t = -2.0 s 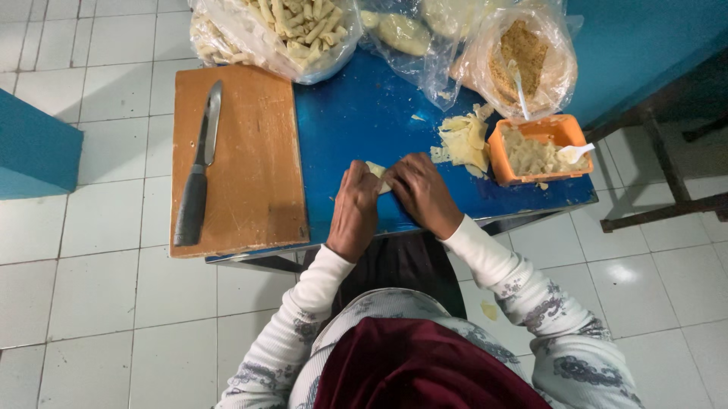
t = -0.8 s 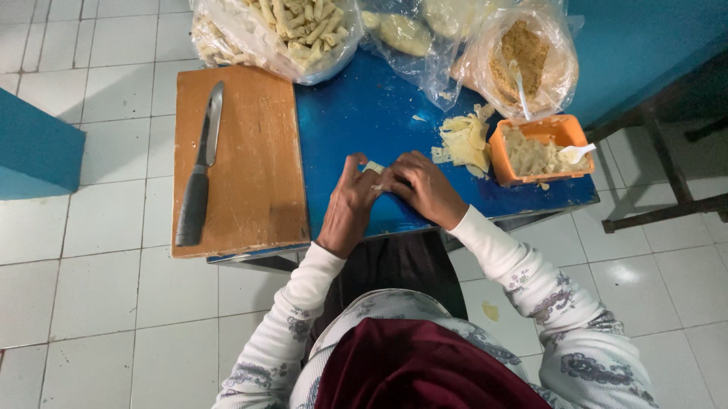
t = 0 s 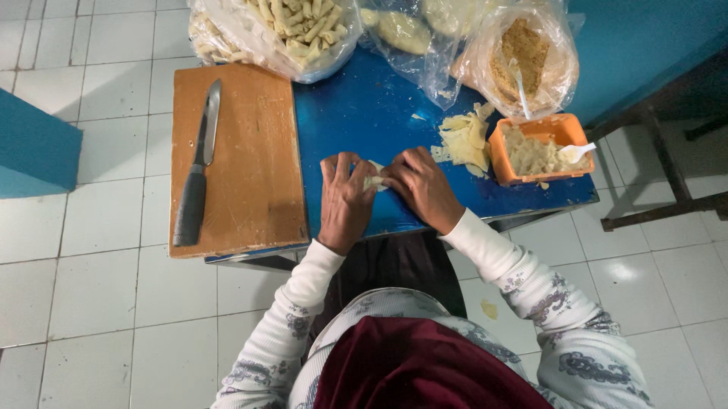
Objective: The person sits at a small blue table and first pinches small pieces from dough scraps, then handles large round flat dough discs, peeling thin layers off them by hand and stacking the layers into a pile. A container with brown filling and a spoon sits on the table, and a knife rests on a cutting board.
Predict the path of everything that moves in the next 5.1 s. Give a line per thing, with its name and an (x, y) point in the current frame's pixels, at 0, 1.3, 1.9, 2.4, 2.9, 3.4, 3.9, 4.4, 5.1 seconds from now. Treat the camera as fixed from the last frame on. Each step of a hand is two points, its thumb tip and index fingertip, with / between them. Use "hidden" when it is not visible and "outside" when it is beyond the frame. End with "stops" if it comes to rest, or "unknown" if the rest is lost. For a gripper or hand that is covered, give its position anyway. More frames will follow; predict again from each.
small dough wrapper piece: (375, 177) (379, 154) (396, 158) (368, 107) hidden hidden hidden hidden hidden
long white plastic spoon: (520, 90) (520, 90) (520, 90) (520, 90) (520, 78) (520, 71) (546, 64) (527, 60) (439, 144)
left hand: (374, 188)/(376, 172) (363, 182)/(354, 174) (366, 179)/(362, 173) (368, 177)/(365, 169) (370, 183)/(367, 171) (381, 174)/(373, 160) (363, 185)/(357, 166) (358, 185)/(353, 165) (358, 182)/(350, 159)
right hand: (386, 181)/(386, 173) (390, 158)/(388, 150) (407, 161)/(394, 156) (380, 107)/(368, 106) (497, 30)/(497, 28) (515, 102)/(533, 82) (562, 87)/(563, 81) (543, 75)/(542, 72) (466, 160)/(459, 153)

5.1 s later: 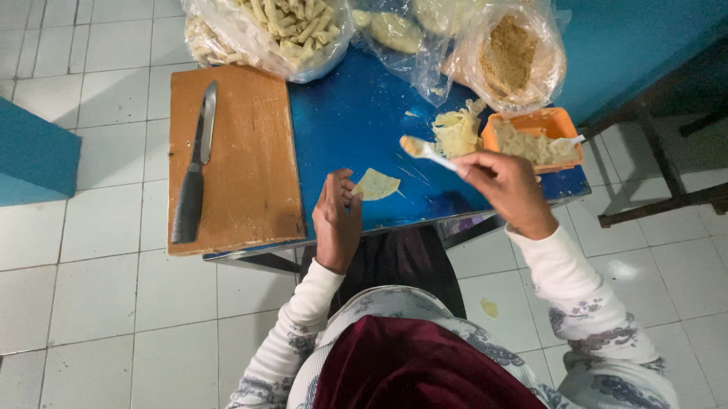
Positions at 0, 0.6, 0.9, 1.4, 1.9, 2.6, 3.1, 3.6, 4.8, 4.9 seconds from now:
long white plastic spoon: (435, 156) (399, 188) (403, 189) (523, 67) (525, 86) stops
left hand: (357, 195)/(348, 173) (359, 195)/(350, 171) (363, 195)/(356, 170) (364, 194)/(359, 172) (372, 200)/(364, 179) (379, 208)/(372, 186) (370, 190)/(371, 188) (375, 197)/(372, 190) (376, 184)/(376, 176) (378, 190)/(377, 178)
right hand: (461, 171)/(455, 164) (432, 195)/(416, 184) (441, 199)/(423, 187) (544, 90)/(541, 79) (402, 192)/(400, 177) (393, 195)/(387, 185) (387, 182)/(389, 181) (384, 193)/(384, 183) (388, 185)/(389, 176) (388, 183)/(389, 176)

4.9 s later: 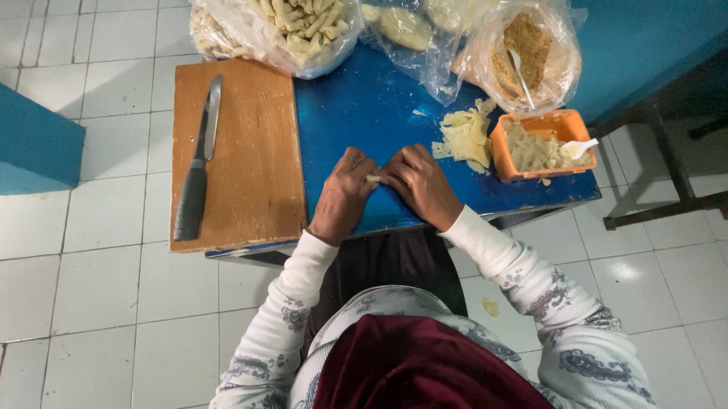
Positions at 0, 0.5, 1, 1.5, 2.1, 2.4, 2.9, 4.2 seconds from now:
large clear plastic bag: (458, 11) (458, 11) (458, 11) (458, 11) (458, 11) (458, 11) hidden outside
stack of round dough discs with brown spots: (456, 11) (456, 11) (456, 11) (456, 11) (456, 11) (456, 11) hidden outside
left hand: (374, 184)/(374, 172) (373, 173)/(373, 168) (363, 169)/(366, 152) (377, 182)/(377, 169) (376, 186)/(374, 177) (379, 186)/(368, 168) (374, 185)/(356, 161) (363, 211)/(358, 185)
right hand: (385, 177)/(386, 170) (396, 178)/(387, 166) (392, 176)/(384, 164) (395, 180)/(391, 175) (390, 193)/(389, 181) (396, 182)/(395, 174) outside outside

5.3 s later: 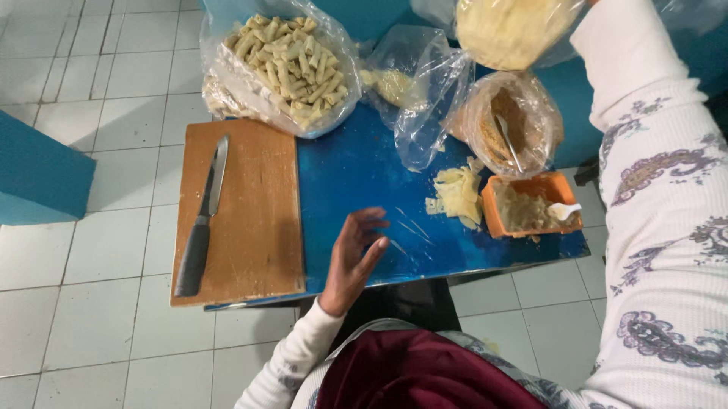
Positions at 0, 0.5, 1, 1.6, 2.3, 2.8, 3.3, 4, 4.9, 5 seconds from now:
large clear plastic bag: hidden (355, 123) (330, 140) (314, 144) (208, 143) (458, 178) (573, 349) hidden hidden hidden
stack of round dough discs with brown spots: hidden (352, 157) (324, 150) (305, 164) (357, 167) (395, 252) (395, 252) (395, 252) (384, 238) (382, 236)
left hand: (388, 239)/(380, 211) (324, 162)/(320, 126) (251, 186)/(280, 148) (197, 98)/(245, 79) outside (219, 115)/(229, 51) (471, 265)/(484, 250) (343, 191)/(320, 160) (379, 214)/(372, 195) (374, 212)/(369, 197)

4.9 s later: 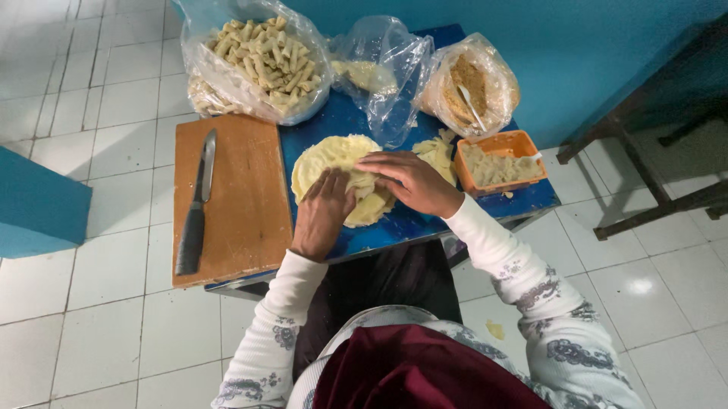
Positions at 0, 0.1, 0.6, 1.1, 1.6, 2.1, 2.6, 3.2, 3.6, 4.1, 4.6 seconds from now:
stack of round dough discs with brown spots: (338, 174) (337, 173) (328, 163) (348, 127) (324, 191) (211, 186) (106, 231) (154, 226) (254, 238) (252, 226) (128, 243)
stack of round pale dough discs: hidden hidden (356, 194) (356, 194) (356, 194) (350, 188) (338, 178) (277, 253) (365, 222) (363, 157) (289, 159)
wooden cutting board: (232, 199) (232, 199) (232, 199) (232, 199) (232, 199) (232, 199) (232, 199) (237, 183) (288, 181) (320, 172) (320, 172)
knife with dark handle: (197, 203) (197, 203) (197, 203) (197, 203) (197, 203) (197, 203) (197, 203) (197, 203) (197, 203) (197, 203) (312, 199)
left hand: (354, 190)/(345, 172) (348, 187)/(343, 174) (348, 217)/(336, 196) (326, 223)/(334, 202) (277, 208)/(306, 180) (209, 237)/(172, 208) (119, 287)/(96, 255) (131, 251)/(135, 221) (237, 267)/(244, 239) (235, 260)/(242, 228) (125, 288)/(118, 250)
right hand: (374, 183)/(353, 162) (372, 199)/(350, 163) (361, 170)/(355, 153) (382, 124)/(382, 112) (354, 207)/(345, 187) (370, 184)/(385, 147) (359, 163)/(359, 141) (299, 220)/(284, 207) (368, 188)/(355, 173) (388, 129)/(372, 118) (351, 234)/(336, 189)

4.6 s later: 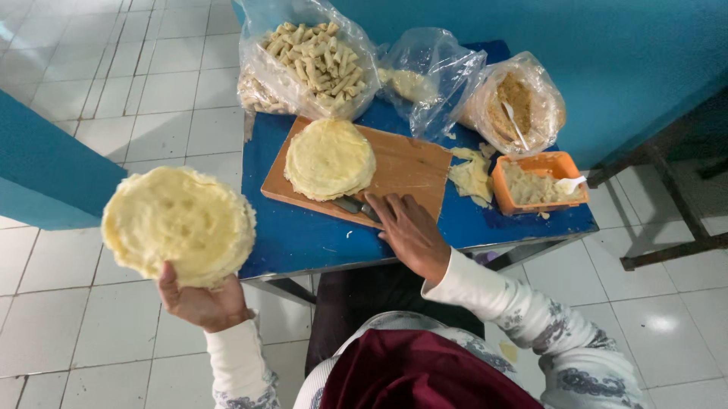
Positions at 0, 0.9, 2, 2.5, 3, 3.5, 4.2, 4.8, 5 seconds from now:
stack of round dough discs with brown spots: (179, 226) (150, 238) (196, 225) (243, 207) (333, 185) (357, 185) (373, 195) stops
stack of round pale dough discs: (330, 158) (330, 158) (334, 166) (284, 184) stops
wooden cutting board: (359, 176) (358, 176) (373, 171) stops
knife with dark handle: (353, 203) (294, 236) stops
clear plastic bag with a dough wedge: (425, 83) (425, 83) (425, 83) (425, 83) (425, 67) stops
left hand: (165, 268)/(162, 231) (133, 286)/(130, 243) (170, 266)/(171, 229) (193, 242)/(208, 202) (278, 202)/(303, 172) (320, 206)/(339, 180) (364, 220)/(356, 183) (374, 222)/(357, 186) (362, 216)/(358, 185)
right hand: (380, 241)/(371, 195) (361, 233)/(376, 193) (351, 158)/(361, 129) (376, 132)/(375, 118) (409, 100)/(409, 94) (370, 215)/(367, 209) (387, 210)/(383, 212) (388, 215)/(383, 219) (390, 214)/(379, 211)

